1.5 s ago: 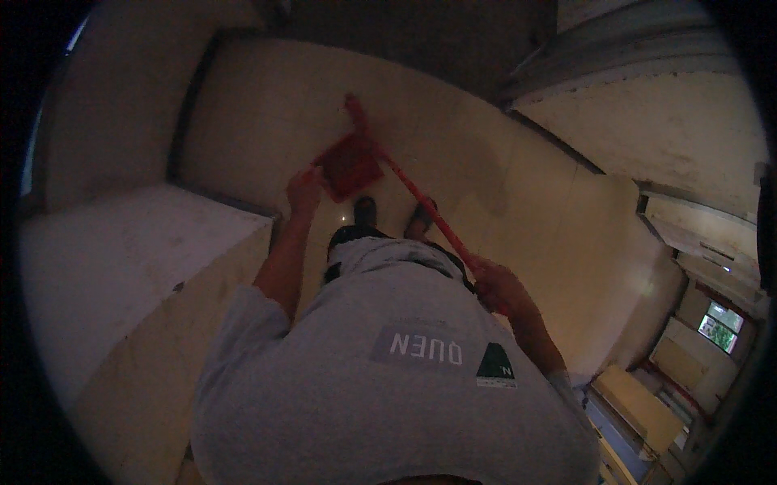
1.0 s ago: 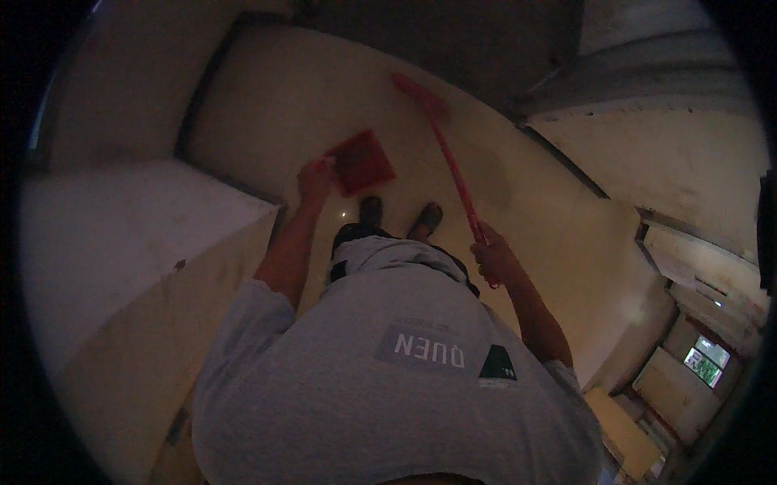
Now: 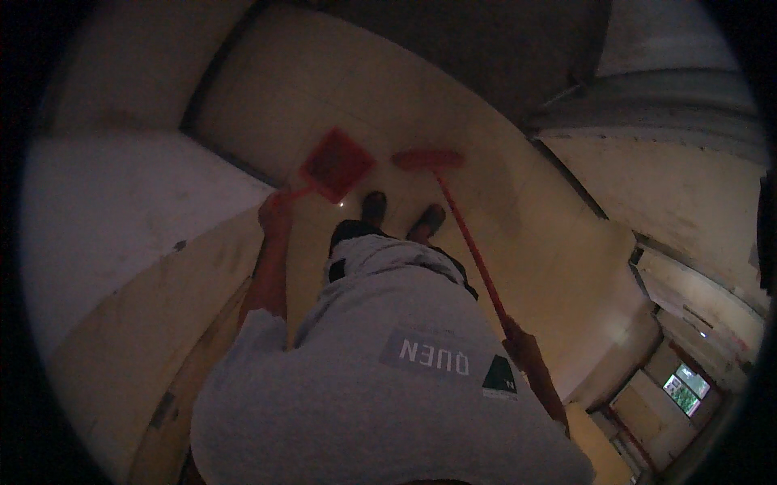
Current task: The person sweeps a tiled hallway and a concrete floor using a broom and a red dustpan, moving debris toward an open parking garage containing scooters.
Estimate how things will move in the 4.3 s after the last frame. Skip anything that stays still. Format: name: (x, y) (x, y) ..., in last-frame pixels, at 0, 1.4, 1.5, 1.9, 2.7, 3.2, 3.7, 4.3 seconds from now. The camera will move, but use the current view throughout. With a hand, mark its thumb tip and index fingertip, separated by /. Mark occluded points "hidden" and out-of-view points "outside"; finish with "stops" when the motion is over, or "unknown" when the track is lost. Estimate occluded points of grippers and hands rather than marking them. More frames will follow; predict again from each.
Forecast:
red broom: (466, 236) (446, 115) (473, 126) (517, 163) (477, 136) (483, 124) (512, 109) (566, 107)
red long-handled dustpan: (336, 166) (346, 163) (354, 158) (374, 129) (417, 90) (414, 84) (415, 81) (427, 55)
left hand: (287, 192)/(282, 191) (282, 206)/(285, 214) (293, 197)/(293, 205) (315, 150)/(315, 150) (395, 77)/(383, 85) (388, 75)/(379, 81) (380, 70)/(371, 72) (352, 52)/(351, 52)
right hand: (505, 340)/(508, 316) (516, 162)/(500, 144) (540, 178)/(526, 159) (562, 241)/(558, 224) (512, 223)/(507, 207) (495, 207)/(499, 184) (537, 202)/(531, 189) (567, 161)/(566, 156)

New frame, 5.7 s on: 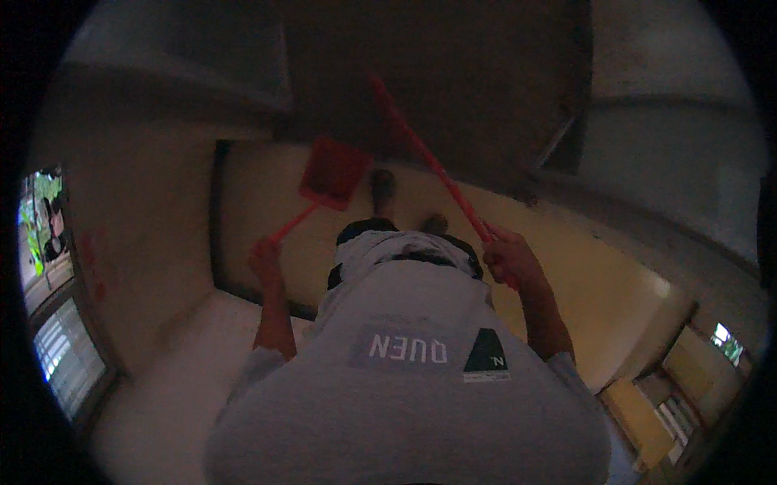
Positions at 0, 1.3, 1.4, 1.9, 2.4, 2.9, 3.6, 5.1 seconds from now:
red broom: (441, 173) (430, 173) (443, 179) (472, 181) (489, 219) (507, 164) (506, 114) (396, 162)
red long-handled dustpan: (334, 175) (283, 214) (283, 211) (306, 177) (301, 160) (334, 106) (363, 31) (456, 92)
left hand: (267, 239)/(270, 245) (245, 289)/(251, 291) (239, 288)/(248, 289) (249, 246)/(247, 247) (239, 221)/(241, 220) (258, 137)/(260, 141) (279, 9)/(279, 14) (455, 55)/(455, 59)
right hand: (490, 246)/(481, 226) (522, 225)/(509, 205) (546, 243)/(528, 220) (556, 253)/(544, 234) (558, 293)/(547, 270) (516, 242)/(523, 223) (477, 173)/(485, 172) (289, 154)/(300, 166)

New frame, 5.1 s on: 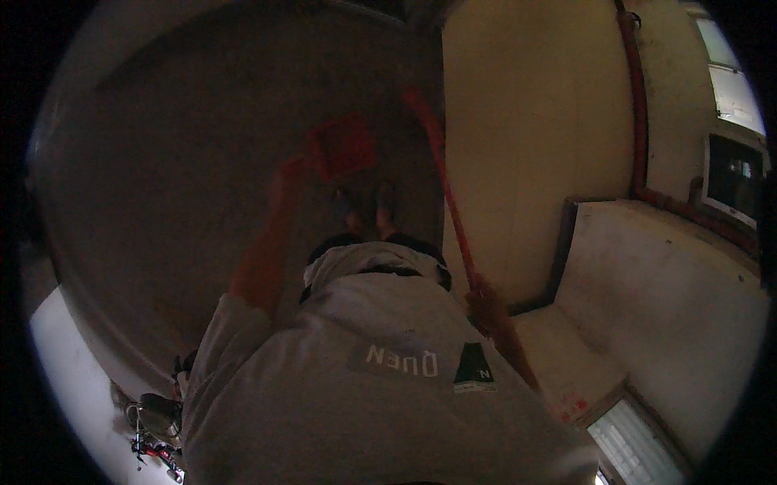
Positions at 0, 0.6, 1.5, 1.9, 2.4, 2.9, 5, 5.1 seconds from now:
red broom: (449, 196) (438, 200) (401, 201) (441, 216) (391, 189) (352, 165) (202, 58) (193, 60)
red long-handled dustpan: (342, 148) (344, 146) (326, 160) (306, 163) (304, 164) (285, 169) (118, 185) (121, 187)
left hand: (302, 164)/(304, 161) (323, 148)/(318, 149) (307, 168)/(300, 168) (280, 174)/(280, 173) (279, 175)/(276, 177) (262, 178)/(266, 175) (114, 250)/(117, 250) (115, 253)/(117, 256)
right hand: (472, 295)/(474, 280) (464, 298)/(462, 288) (472, 294)/(463, 280) (478, 305)/(475, 292) (469, 279)/(458, 258) (461, 242)/(451, 229) (192, 86)/(194, 78) (180, 90)/(180, 81)

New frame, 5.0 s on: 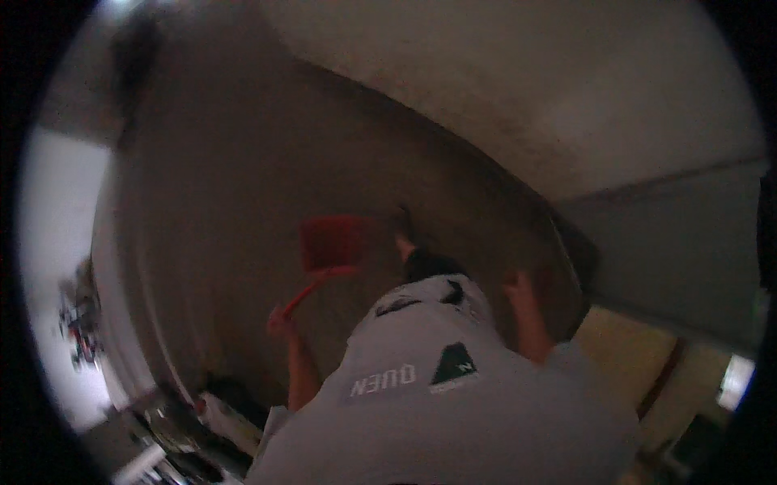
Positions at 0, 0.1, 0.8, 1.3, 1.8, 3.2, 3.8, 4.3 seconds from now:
red broom: (534, 285) (533, 285) (486, 201) (363, 120) (293, 70) (369, 88) (393, 77) (360, 33)
red long-handled dustpan: (333, 246) (327, 243) (297, 152) (258, 95) (248, 118) (281, 59) (319, 57) (331, 27)
left hand: (278, 305)/(281, 307) (273, 303)/(271, 305) (225, 179)/(222, 184) (201, 124)/(205, 128) (198, 147)/(202, 151) (232, 64)/(232, 66) (268, 48)/(266, 52) (288, 17)/(288, 21)
right hand: (507, 292)/(511, 283) (499, 286)/(503, 275) (453, 201)/(454, 206) (343, 127)/(340, 134) (281, 87)/(290, 90) (365, 116)/(380, 118) (356, 93)/(366, 98) (320, 46)/(329, 55)

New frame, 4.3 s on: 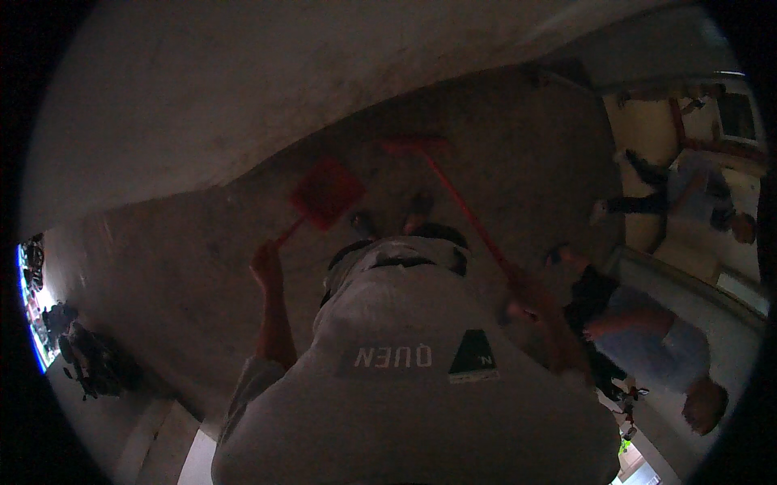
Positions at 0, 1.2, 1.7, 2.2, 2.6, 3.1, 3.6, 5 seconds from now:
red broom: (461, 206) (352, 104) (262, 130) (235, 114) (172, 131) (131, 142) (91, 159) (73, 200)
red long-handled dustpan: (325, 194) (253, 140) (239, 130) (196, 142) (166, 151) (140, 195) (124, 229) (108, 266)
left hand: (270, 244)/(271, 244) (221, 168)/(223, 168) (210, 148)/(212, 148) (189, 150)/(194, 150) (156, 146)/(165, 148) (147, 241)/(153, 239) (138, 242)/(147, 241) (111, 307)/(113, 314)
right hand: (508, 283)/(501, 271) (361, 242)/(372, 221) (327, 210)/(344, 190) (260, 178)/(277, 156) (195, 127)/(209, 112) (156, 83)/(160, 84) (96, 119)/(100, 121) (74, 200)/(77, 200)

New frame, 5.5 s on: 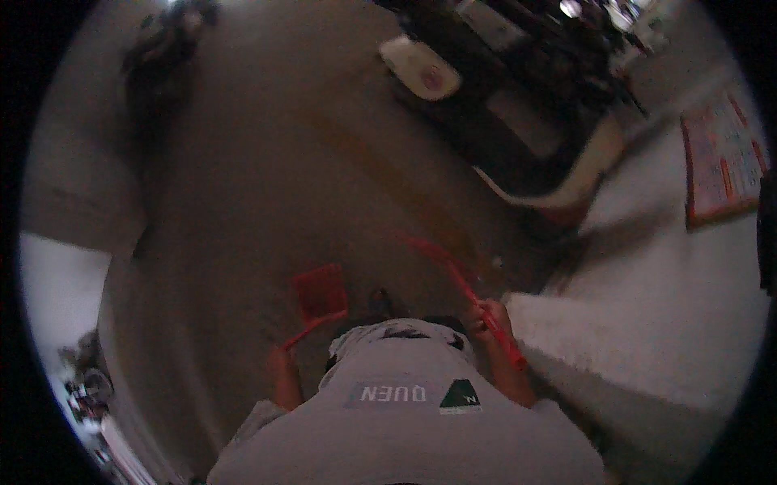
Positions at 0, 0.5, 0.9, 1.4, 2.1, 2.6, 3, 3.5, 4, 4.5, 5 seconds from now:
red broom: (470, 295) (440, 193) (386, 161) (304, 119) (289, 55) (312, 32) (311, 12) (316, 0) outside outside outside
red long-handled dustpan: (321, 295) (320, 236) (283, 236) (235, 178) (222, 108) (233, 81) (243, 62) (257, 30) (270, 15) (291, 1) outside
left hand: (293, 350)/(285, 348) (271, 290)/(283, 291) (270, 316)/(278, 311) (241, 260)/(244, 258) (214, 157)/(217, 155) (220, 101)/(223, 99) (230, 70)/(231, 69) (239, 42)/(239, 42) (252, 17)/(254, 17) (277, 4)/(279, 3) outside
right hand: (482, 299)/(477, 301) (452, 196)/(452, 197) (416, 149)/(414, 153) (310, 118)/(313, 120) (293, 58)/(292, 60) (314, 33)/(313, 36) (313, 10)/(313, 13) (317, 0)/(316, 2) outside outside outside

